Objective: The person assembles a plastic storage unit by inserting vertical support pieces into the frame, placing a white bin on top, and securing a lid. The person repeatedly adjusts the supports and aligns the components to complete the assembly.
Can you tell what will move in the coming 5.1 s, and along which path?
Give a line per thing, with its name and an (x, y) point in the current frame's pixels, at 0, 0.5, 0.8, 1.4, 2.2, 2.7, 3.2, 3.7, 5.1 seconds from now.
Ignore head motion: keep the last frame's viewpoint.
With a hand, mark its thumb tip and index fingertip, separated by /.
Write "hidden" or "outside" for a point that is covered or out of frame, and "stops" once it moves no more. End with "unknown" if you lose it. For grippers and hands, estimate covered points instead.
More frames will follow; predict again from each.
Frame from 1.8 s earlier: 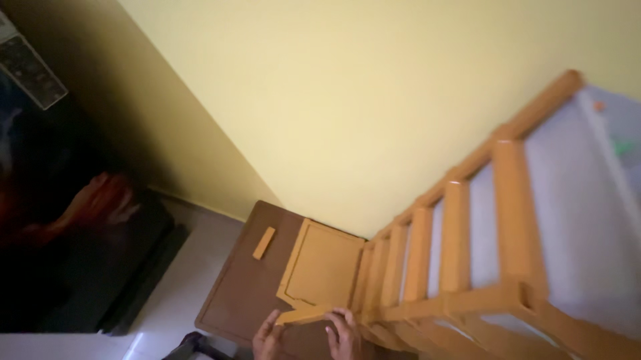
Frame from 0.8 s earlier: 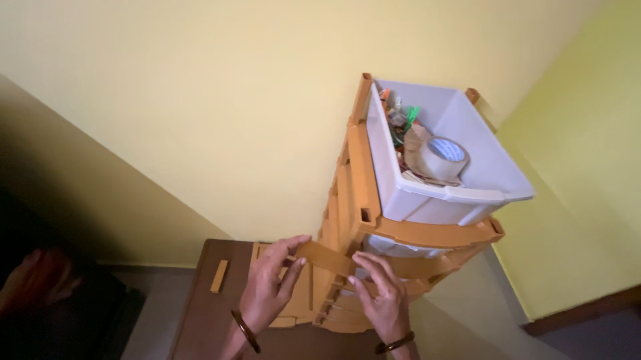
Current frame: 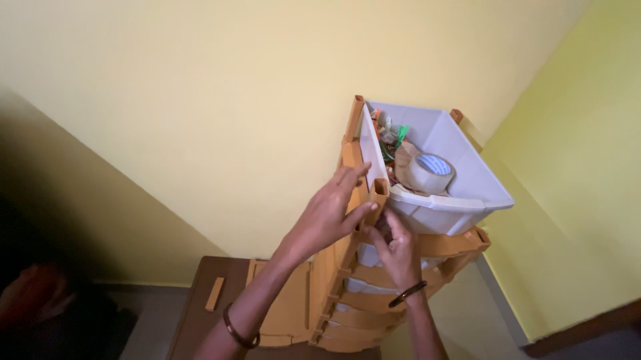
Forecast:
orange hollow plastic support post: (375, 204) (368, 192) (371, 196) (369, 200) hidden hidden hidden (365, 207) (353, 208)
white plastic bin with tape and packets: (431, 170) (431, 170) (431, 170) (431, 170) (416, 173) (416, 176) (415, 176) (422, 176) (341, 151)
left hand: (375, 206)/(369, 163) (372, 201)/(367, 174) (373, 205)/(371, 180) (368, 218)/(366, 185) (378, 194)/(379, 184) (375, 195)/(377, 186) (374, 197)/(376, 187) (373, 212)/(364, 180) (189, 322)/(175, 305)
right hand: (370, 228)/(375, 206) (369, 224)/(375, 205) (381, 232)/(380, 215) (421, 210)/(418, 197) (457, 206)/(462, 200) (471, 213)/(464, 201) (470, 217)/(463, 204) (466, 221)/(467, 205) (238, 299)/(235, 292)

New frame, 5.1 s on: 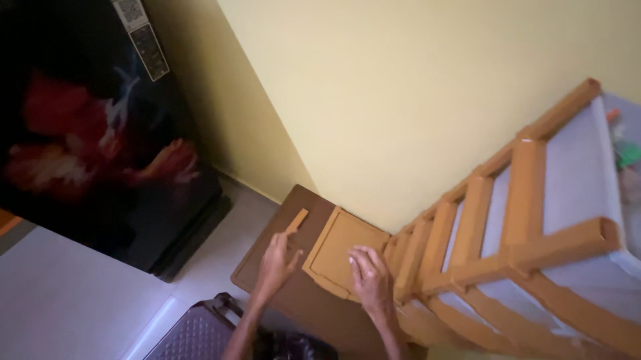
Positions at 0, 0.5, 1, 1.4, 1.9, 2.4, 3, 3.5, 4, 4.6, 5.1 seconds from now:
orange hollow plastic support post: (296, 222) (296, 222) (296, 222) (309, 226) (322, 259) (338, 281) (417, 313) outside outside outside outside
white plastic bin with tape and packets: (591, 180) (591, 180) (591, 180) (591, 180) (591, 180) (591, 180) (591, 180) (591, 180) (591, 180) outside outside
left hand: (301, 253)/(294, 231) (310, 265)/(303, 252) (313, 254)/(304, 246) (311, 241)/(303, 238) (309, 275)/(303, 268) (316, 284)/(310, 268) (383, 297)/(380, 279) (480, 344)/(478, 311) outside outside outside
right hand: (354, 260)/(353, 251) (325, 255)/(325, 253) (322, 233)/(326, 224) (313, 230)/(316, 215) (337, 263)/(340, 253) (362, 285)/(363, 276) (437, 334)/(442, 324) outside outside outside outside

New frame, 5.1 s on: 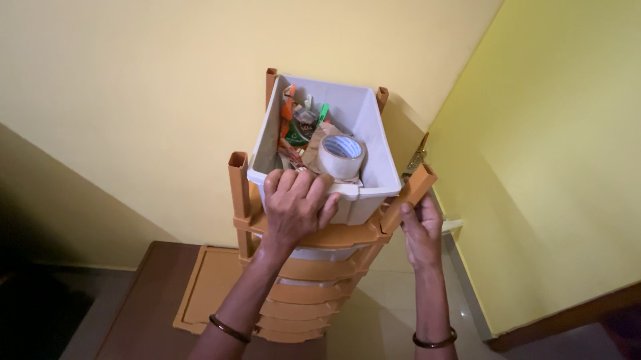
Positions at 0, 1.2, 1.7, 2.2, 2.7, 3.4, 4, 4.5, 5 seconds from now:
orange hollow plastic support post: (409, 198) (421, 197) (404, 197) (402, 199) (398, 206) (393, 215) (389, 220) (386, 220) (390, 212)
right hand: (405, 204)/(406, 185) (409, 190)/(420, 170) (424, 185)/(402, 166) (416, 194)/(399, 176) (418, 200)/(402, 181) (412, 172)/(397, 157) (415, 181)/(400, 169) (413, 179)/(397, 168) (417, 176)/(401, 160)

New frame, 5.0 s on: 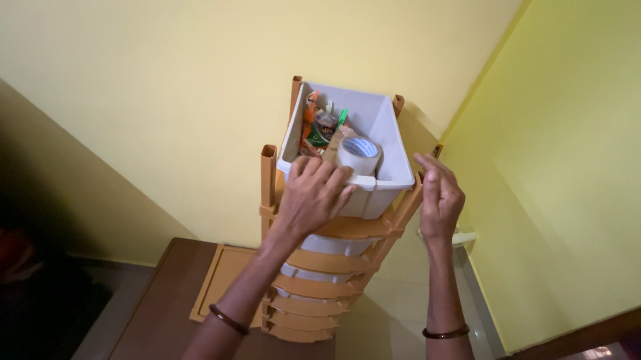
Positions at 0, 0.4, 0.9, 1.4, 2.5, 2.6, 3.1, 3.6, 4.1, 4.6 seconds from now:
left hand: (354, 185)/(344, 172) (293, 150)/(294, 149) (289, 157)/(291, 158) (290, 155)/(292, 156) (278, 192)/(259, 148) (279, 188)/(267, 147) (260, 165)/(279, 172) (258, 168)/(278, 176) (246, 187)/(264, 181) (257, 206)/(279, 214)
right hand: (433, 171)/(418, 158) (402, 177)/(396, 173) (405, 182)/(397, 181) (405, 179)/(397, 179) (439, 199)/(424, 186) (442, 191)/(426, 180) (454, 194)/(415, 189) (451, 200)/(416, 191) (437, 213)/(418, 202) (417, 225)/(398, 219)

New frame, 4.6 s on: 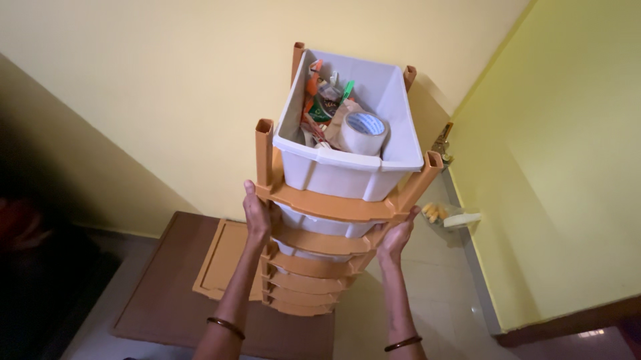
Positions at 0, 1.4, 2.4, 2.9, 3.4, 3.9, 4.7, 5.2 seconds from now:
left hand: (246, 184)/(272, 192) (240, 220)/(260, 220) (252, 238)/(261, 235) (255, 239)/(261, 249) (270, 271)/(265, 259) (273, 265)/(268, 264) (272, 262)/(268, 259) (262, 284)/(257, 262)
right hand: (418, 210)/(398, 201) (392, 238)/(376, 237) (376, 254)/(373, 246) (378, 257)/(372, 258) (347, 286)/(353, 284) (346, 284)/(352, 284) (348, 282)/(352, 282) (347, 299)/(356, 288)

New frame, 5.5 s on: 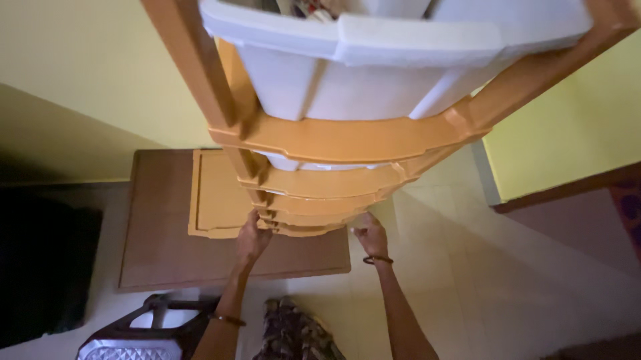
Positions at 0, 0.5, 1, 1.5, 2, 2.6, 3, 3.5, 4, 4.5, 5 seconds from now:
orange plastic lid: (229, 194) (229, 194) (229, 194) (229, 194) (229, 194) (218, 187) (194, 204) (166, 248) (76, 222) (17, 113) outside
left hand: (270, 228)/(258, 210) (271, 220)/(263, 214) (270, 219)/(265, 215) (270, 248)/(263, 236) (244, 280)/(240, 278) (219, 283)/(218, 279) (195, 281)/(201, 275) (116, 317)/(136, 316) (47, 329)/(67, 321) outside (136, 138)/(163, 112)
right hand: (352, 228)/(362, 215) (356, 219)/(360, 217) (358, 221)/(362, 219) (357, 239)/(362, 232) (264, 253)/(265, 248) (253, 217)/(254, 224) (238, 221)/(236, 228) (229, 270)/(230, 273) (184, 258)/(188, 261) (212, 238)/(219, 246) (514, 118)/(464, 131)

